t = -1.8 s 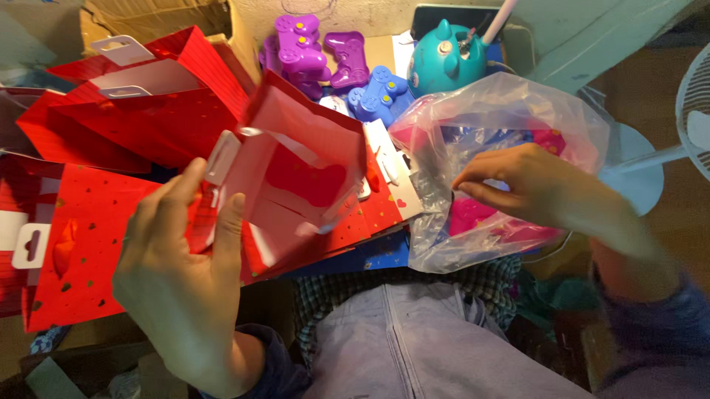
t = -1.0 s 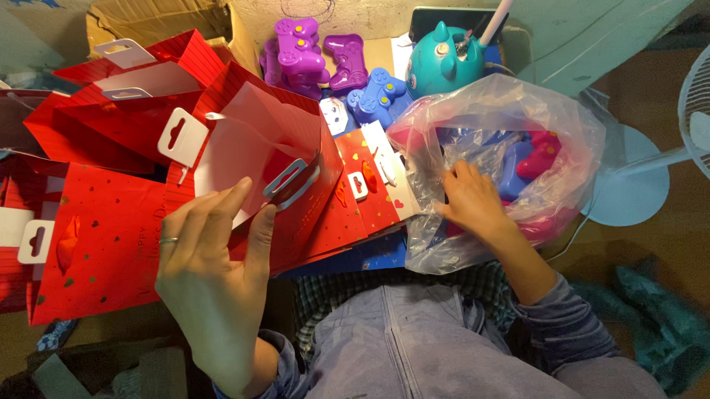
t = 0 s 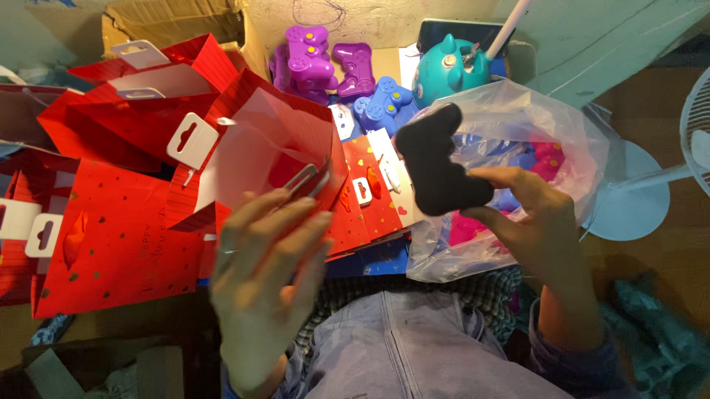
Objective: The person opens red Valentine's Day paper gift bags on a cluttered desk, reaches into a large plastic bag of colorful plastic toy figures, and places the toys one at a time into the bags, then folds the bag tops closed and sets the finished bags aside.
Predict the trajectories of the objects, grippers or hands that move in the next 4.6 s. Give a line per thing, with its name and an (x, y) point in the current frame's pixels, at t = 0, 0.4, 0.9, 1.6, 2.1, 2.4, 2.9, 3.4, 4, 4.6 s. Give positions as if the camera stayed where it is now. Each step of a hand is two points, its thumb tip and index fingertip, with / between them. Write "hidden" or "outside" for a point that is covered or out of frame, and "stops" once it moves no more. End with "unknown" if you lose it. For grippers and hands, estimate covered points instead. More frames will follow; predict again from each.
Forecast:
red Valentine's gift bag: (264, 161) (264, 161) (264, 161) (264, 161) (297, 191) (293, 195) (293, 193) (278, 187) (302, 218) (281, 215)
black toy game controller: (438, 161) (380, 261) hidden (89, 275) (216, 256) (248, 243) (250, 242) (250, 242) (289, 240) (281, 226)
left hand: (325, 238)/(319, 213) (383, 260)/(385, 213) (378, 264)/(274, 206) (260, 227)/(237, 229) (282, 264)/(274, 277) (282, 266)/(275, 272) (277, 264)/(270, 262) (311, 285)/(238, 238) (313, 280)/(238, 259) (335, 261)/(286, 250)
right hand: (464, 212)/(478, 170) (454, 255)/(441, 214) (378, 279)/(401, 240) (314, 208)/(285, 153) (321, 248)/(291, 219) (309, 235)/(296, 219) (345, 238)/(350, 234) (346, 218)/(301, 160) (377, 237)/(358, 170) (373, 241)/(375, 237)

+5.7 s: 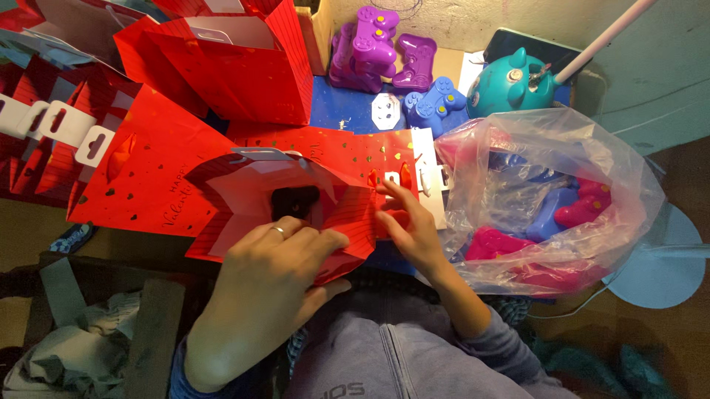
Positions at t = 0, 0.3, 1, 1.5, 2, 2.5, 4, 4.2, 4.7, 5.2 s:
red Valentine's gift bag: (283, 211) (280, 198) (269, 207) (280, 243) (297, 246) (310, 242) (345, 187) (334, 188) (350, 215) (351, 220)
black toy game controller: (294, 202) (291, 195) hidden hidden hidden hidden hidden (323, 186) (325, 199) hidden
left hand: (343, 290)/(336, 244) (351, 244)/(350, 230) (337, 218)/(341, 218) (344, 245)/(361, 224) (350, 255)/(361, 233) (330, 242)/(344, 224) (360, 202)/(293, 143) (332, 213)/(215, 159) (341, 242)/(316, 222) (347, 235)/(322, 201)
right hand: (380, 217)/(383, 184) (370, 201)/(368, 185) (367, 204)/(365, 194) (369, 214)/(362, 196) (382, 210)/(378, 200) (382, 204)/(382, 204) (395, 190)/(429, 137) (366, 208)/(386, 131) (366, 232)/(367, 205) (372, 227)/(370, 220)

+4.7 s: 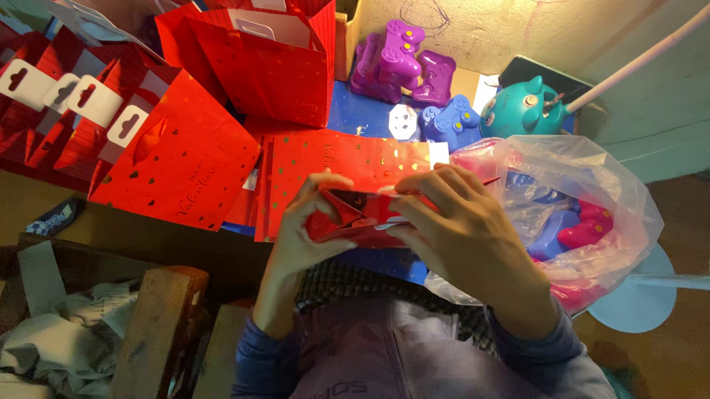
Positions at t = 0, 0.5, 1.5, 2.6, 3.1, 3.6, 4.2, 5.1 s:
red Valentine's gift bag: (372, 218) (369, 225) (275, 138) (251, 132) (275, 129) (317, 138) (317, 139) (428, 93)
red Valentine's gift bag: (175, 155) (175, 155) (175, 155) (175, 155) (175, 155) (175, 155) (215, 130) (231, 164)
left hand: (356, 245)/(332, 223) (359, 238)/(340, 203) (248, 177)/(223, 177) (248, 172)/(232, 175) (277, 178)/(243, 176) (203, 211)/(153, 206) (224, 180)/(206, 163) (306, 155)/(297, 131)
right hand: (391, 236)/(397, 210) (398, 232)/(399, 225) (316, 218)/(307, 187) (299, 221)/(291, 177) (323, 191)/(357, 126) (349, 174)/(348, 158) (312, 189)/(312, 184) (450, 156)/(445, 128)

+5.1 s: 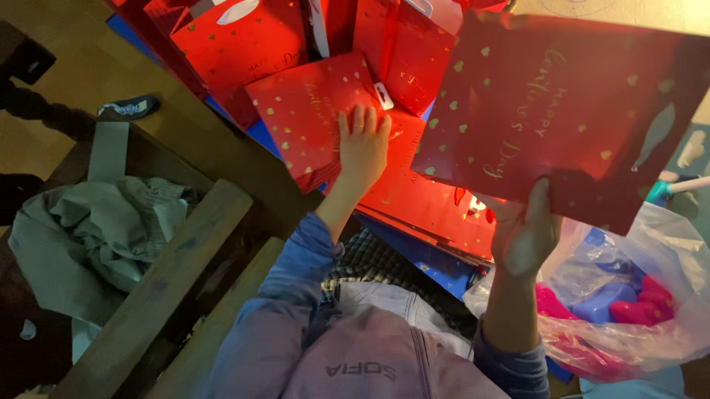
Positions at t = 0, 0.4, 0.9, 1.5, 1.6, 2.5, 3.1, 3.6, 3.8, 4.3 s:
red Valentine's gift bag: (555, 116) (521, 93) (312, 98) (303, 94) stops
red Valentine's gift bag: (314, 116) (315, 106) (231, 136) (366, 131) (370, 127) (355, 145) stops
red Valentine's gift bag: (410, 188) (410, 188) (410, 188) (410, 188) (410, 188) (410, 188) (465, 163) (457, 175) (454, 177) (576, 204)
left hand: (384, 136)/(386, 110) (337, 153)/(312, 123) (340, 176)/(315, 149) (340, 176)/(285, 165) (341, 175)/(281, 164) (435, 221)/(446, 196) (446, 214)/(442, 174) (440, 205)/(435, 171) (430, 197)/(430, 182) (455, 220)/(483, 188)
right hand: (542, 185)/(546, 157) (507, 174)/(521, 148) (344, 151)/(327, 124) (312, 156)/(290, 120) (310, 158)/(288, 124) (472, 224)/(497, 193) (466, 223)/(489, 192) (449, 228)/(475, 197) (451, 228)/(465, 200) (452, 227)/(450, 221)

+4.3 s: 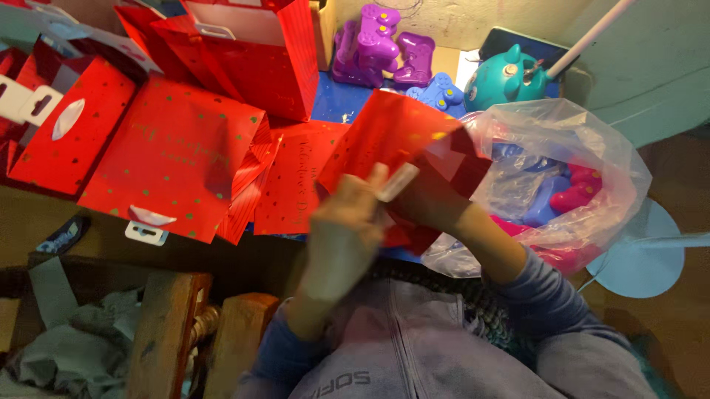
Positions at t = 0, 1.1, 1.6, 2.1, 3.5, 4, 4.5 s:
red Valentine's gift bag: (399, 161) (365, 102) (390, 99) (380, 150) (390, 153) (410, 149) (395, 135)
pink toy game controller: (578, 188) (578, 188) (578, 188) (578, 188) (529, 202) hidden hidden
left hand: (373, 202)/(378, 163) (404, 227)/(349, 168) (349, 170)/(359, 145) (331, 180)/(352, 139) (324, 157)/(344, 117) (359, 160)/(386, 111) (339, 141)/(373, 94)
right hand: (394, 201)/(390, 196) (425, 168)/(385, 132) (439, 164)/(423, 146) (435, 170)/(418, 148) (569, 228)/(563, 197) (380, 171)/(375, 159) (368, 164)/(363, 154)

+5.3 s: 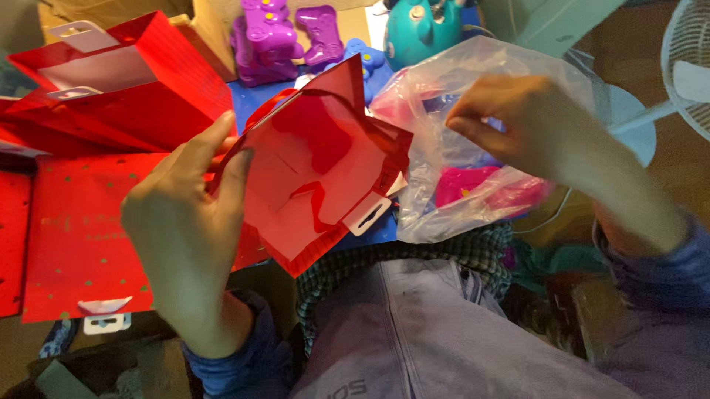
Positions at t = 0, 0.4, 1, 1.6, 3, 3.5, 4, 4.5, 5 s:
red Valentine's gift bag: (316, 166) (319, 175) (317, 168) (322, 158) (302, 141) (236, 104) (265, 109) (303, 160) (317, 189)
pink toy game controller: (319, 139) (319, 139) (319, 139) hidden hidden hidden hidden hidden (329, 189)
pink toy game controller: (464, 185) (457, 184) (506, 112) hidden hidden (250, 120) (283, 157) (306, 182) (309, 217)
left hand: (245, 155)/(225, 122) (238, 175)/(231, 138) (241, 165)/(235, 140) (254, 147)/(250, 128) (208, 135)/(202, 123) (265, 182)/(199, 158) (252, 184)/(239, 205) (287, 234)/(268, 238) (307, 255)/(280, 230)
right hand: (457, 131)/(459, 121) (461, 204)/(455, 166) (521, 142)/(530, 82) (292, 167)/(281, 155) (289, 189)/(281, 179) (361, 97)/(342, 3) (346, 100)/(345, 89) (370, 149)/(358, 114) (378, 198)/(367, 169)

